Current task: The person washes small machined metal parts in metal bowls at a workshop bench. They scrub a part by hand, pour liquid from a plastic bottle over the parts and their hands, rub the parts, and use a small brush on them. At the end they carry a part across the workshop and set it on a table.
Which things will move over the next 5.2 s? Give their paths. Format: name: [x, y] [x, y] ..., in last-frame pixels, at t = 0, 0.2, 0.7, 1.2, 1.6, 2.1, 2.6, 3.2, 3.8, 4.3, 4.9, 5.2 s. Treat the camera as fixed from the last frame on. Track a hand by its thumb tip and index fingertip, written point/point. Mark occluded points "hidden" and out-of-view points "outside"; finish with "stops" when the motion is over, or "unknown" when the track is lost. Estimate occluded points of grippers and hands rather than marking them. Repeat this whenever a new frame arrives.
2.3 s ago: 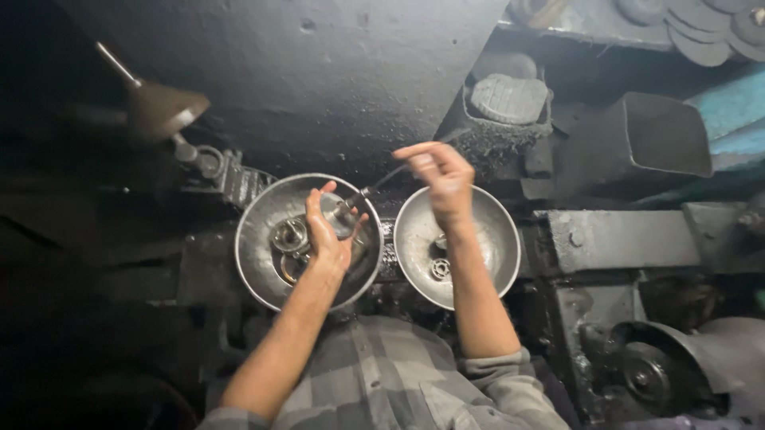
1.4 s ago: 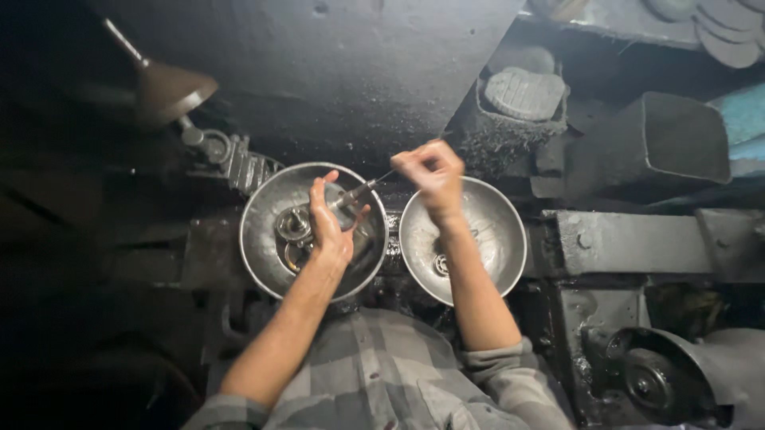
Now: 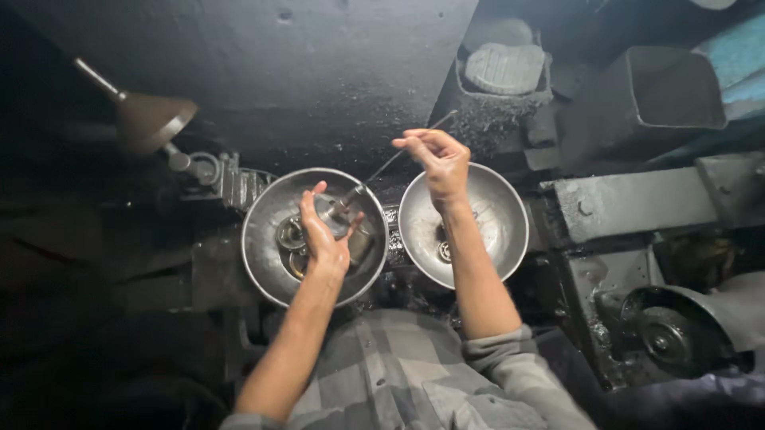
flanged metal shaft: [342, 208] [341, 208] [350, 217] [342, 222] [346, 226] [331, 189] [333, 209] [293, 205] [354, 205] [362, 202] [352, 233] [350, 234]
thin metal rod: [406, 149] [406, 156] [415, 165] [486, 155] [452, 214] stops
plastic squeeze bottle: [359, 246] [359, 246] [359, 246] [359, 246] [359, 246] [359, 246] [359, 246] [357, 243] [379, 222] [380, 228] [405, 199] [398, 198]
left hand: [304, 194]/[323, 186] [306, 193]/[325, 184] [315, 201]/[334, 191] [310, 207]/[329, 195] [318, 206]/[343, 193] [275, 200]/[333, 168] [311, 208]/[314, 190] [254, 210]/[287, 194] [329, 199]/[352, 202] [337, 196]/[356, 195] [331, 210]/[358, 208] [327, 214]/[356, 211]
right hand: [400, 146]/[395, 143] [404, 148]/[403, 148] [405, 166]/[408, 169] [466, 157]/[467, 165] [413, 203]/[403, 184] [419, 134]/[365, 141] [371, 161]/[349, 156] [374, 254]/[357, 226] [400, 188]/[378, 200] [401, 200]/[378, 211] [432, 168]/[406, 175] [426, 170]/[400, 176]

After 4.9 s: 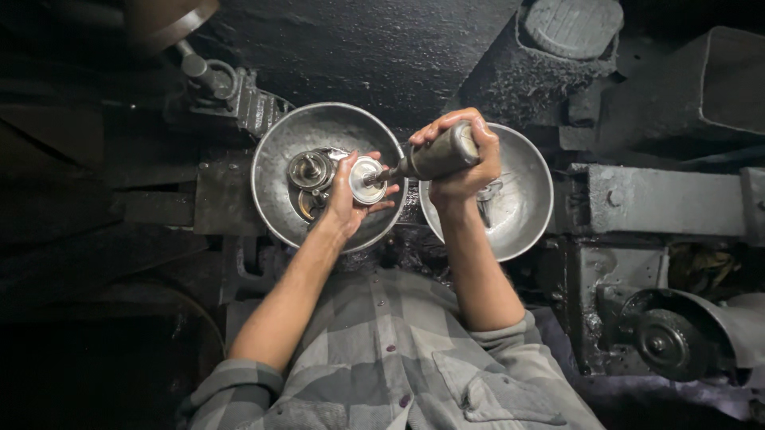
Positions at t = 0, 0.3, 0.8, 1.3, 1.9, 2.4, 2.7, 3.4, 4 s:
flanged metal shaft: [368, 182] [366, 182] [354, 181] [349, 181] [359, 178] [359, 184] [359, 185] [345, 196] [348, 194]
thin metal rod: [491, 180] [491, 180] [491, 180] [491, 180] [491, 180] [491, 180] [491, 180] [491, 180] [472, 170]
plastic squeeze bottle: [442, 154] [435, 152] [419, 155] [400, 161] [441, 144] [427, 152] [426, 153] [386, 165] hidden
left hand: [351, 152]/[378, 155] [346, 156]/[376, 159] [333, 153]/[363, 155] [330, 154]/[360, 155] [332, 159]/[361, 152] [334, 163]/[361, 157] [335, 163]/[363, 158] [322, 173]/[342, 169] [323, 172]/[347, 169]
right hand: [478, 125]/[446, 127] [471, 125]/[440, 127] [442, 127]/[411, 138] [419, 129]/[389, 147] [469, 115]/[434, 124] [455, 119]/[425, 131] [454, 122]/[423, 135] [388, 143]/[378, 149] [453, 177]/[448, 170]

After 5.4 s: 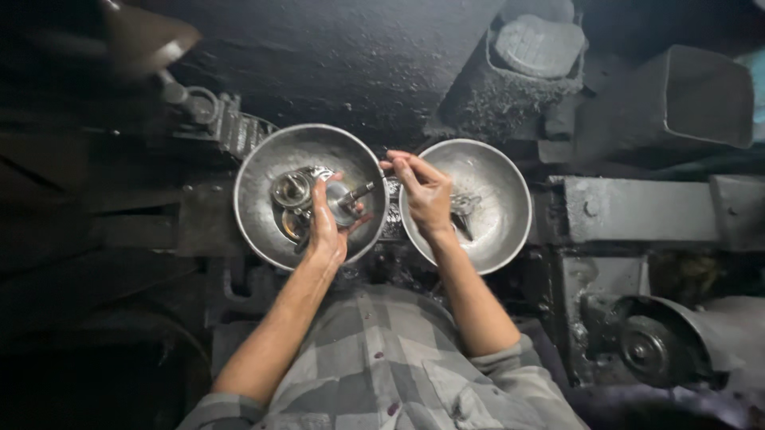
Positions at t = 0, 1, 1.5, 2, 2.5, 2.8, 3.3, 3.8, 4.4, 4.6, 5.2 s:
flanged metal shaft: [347, 201] [346, 180] [357, 173] [361, 165] [355, 164] [351, 166] [350, 173] stops
thin metal rod: [400, 159] [423, 142] [415, 144] [444, 126] [419, 134] [432, 124] [410, 135] [395, 146] [409, 139] [409, 142] [430, 131]
left hand: [319, 181]/[339, 179] [318, 158]/[340, 154] [329, 152]/[350, 149] [331, 147]/[351, 145] [327, 144]/[343, 140] [322, 147]/[339, 142] [318, 157]/[336, 150] [319, 159]/[336, 153] stops
right hand: [411, 156]/[401, 152] [425, 123]/[414, 116] [435, 112]/[422, 113] [435, 105]/[426, 104] [439, 105]/[428, 107] [434, 107]/[426, 107] [421, 112]/[414, 111] [424, 114]/[419, 112] [425, 118]/[421, 119] [425, 119]/[422, 122] [424, 118]/[430, 133]

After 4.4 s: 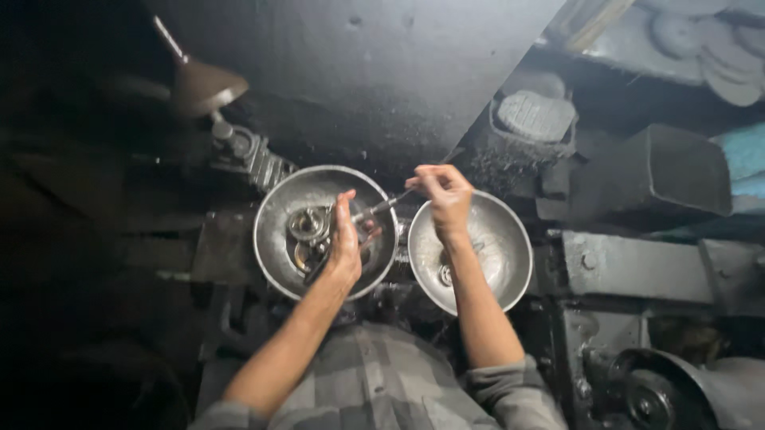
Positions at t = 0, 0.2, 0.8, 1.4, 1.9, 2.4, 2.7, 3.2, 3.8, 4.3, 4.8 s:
flanged metal shaft: [365, 215] [364, 217] [361, 217] [358, 224] [377, 226] [381, 186] [363, 208] [317, 180] [358, 213] [359, 218] [354, 240]
thin metal rod: [423, 182] [423, 185] [442, 178] [435, 197] [450, 242] stops
plastic squeeze bottle: hidden hidden hidden hidden hidden hidden [352, 262] [354, 259] [400, 202] [421, 211] [428, 204]
left hand: [338, 197]/[353, 194] [340, 198]/[354, 195] [335, 200]/[351, 198] [336, 204]/[352, 202] [348, 200]/[377, 200] [310, 186]/[361, 169] [341, 192]/[353, 183] [286, 167]/[305, 159] [337, 197]/[359, 204] [340, 203]/[361, 200] [341, 218]/[361, 216]
right hand: [436, 167]/[432, 167] [436, 168]/[433, 170] [435, 167]/[440, 181] [454, 183]/[456, 193] [425, 205]/[404, 197] [480, 161]/[423, 150] [414, 172]/[384, 173] [363, 265]/[341, 246] [433, 187]/[392, 194] [451, 200]/[409, 204] [457, 189]/[429, 189]

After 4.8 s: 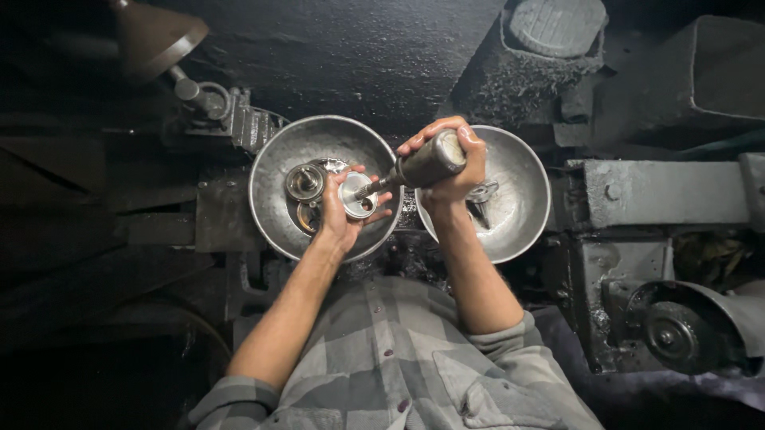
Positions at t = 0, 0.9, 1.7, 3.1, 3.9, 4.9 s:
flanged metal shaft: [357, 195] hidden [348, 172] hidden hidden [444, 205]
plastic squeeze bottle: [430, 161] [374, 192] [351, 210] hidden [370, 204] [378, 160]
small ball bearing: [463, 219] [463, 219] [463, 219] [430, 152] [305, 178] [357, 194]
left hand: [341, 172]/[362, 168] [352, 158]/[368, 152] [349, 153]/[343, 139] [437, 166]/[408, 112] [311, 180]/[263, 144] [360, 193]/[336, 171]
right hand: [465, 131]/[433, 134] [385, 156]/[363, 165] [350, 180]/[344, 175] [467, 155]/[452, 102] [378, 200]/[358, 187] [403, 122]/[380, 137]

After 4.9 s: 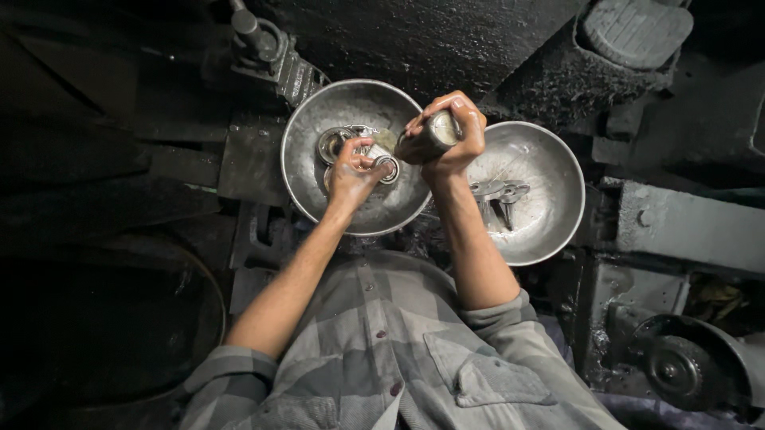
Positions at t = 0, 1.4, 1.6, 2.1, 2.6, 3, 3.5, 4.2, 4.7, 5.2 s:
plastic squeeze bottle: [429, 139] [391, 163] [381, 194] [381, 194] [393, 184] [470, 106] [452, 128] [424, 144] [422, 147] [402, 158]
small ball bearing: [386, 170] [349, 148] [374, 129] [357, 51] [346, 128] [389, 158] [398, 160] [391, 159] [367, 127] [346, 123]
left hand: [391, 169]/[370, 142] [353, 150]/[347, 126] [378, 142]/[358, 86] [368, 65]/outside [352, 130]/[327, 91] [392, 158]/[376, 132] [403, 161]/[389, 135] [369, 125]/[406, 131] [380, 142]/[381, 124] [370, 118]/[364, 108]
right hand: [462, 103]/[434, 115] [395, 127]/[390, 128] [407, 136]/[395, 94] [370, 195]/[349, 155] [413, 190]/[396, 158] [530, 76]/[483, 85] [488, 95]/[457, 107] [453, 109]/[422, 124] [443, 117]/[423, 120] [417, 132]/[406, 135]

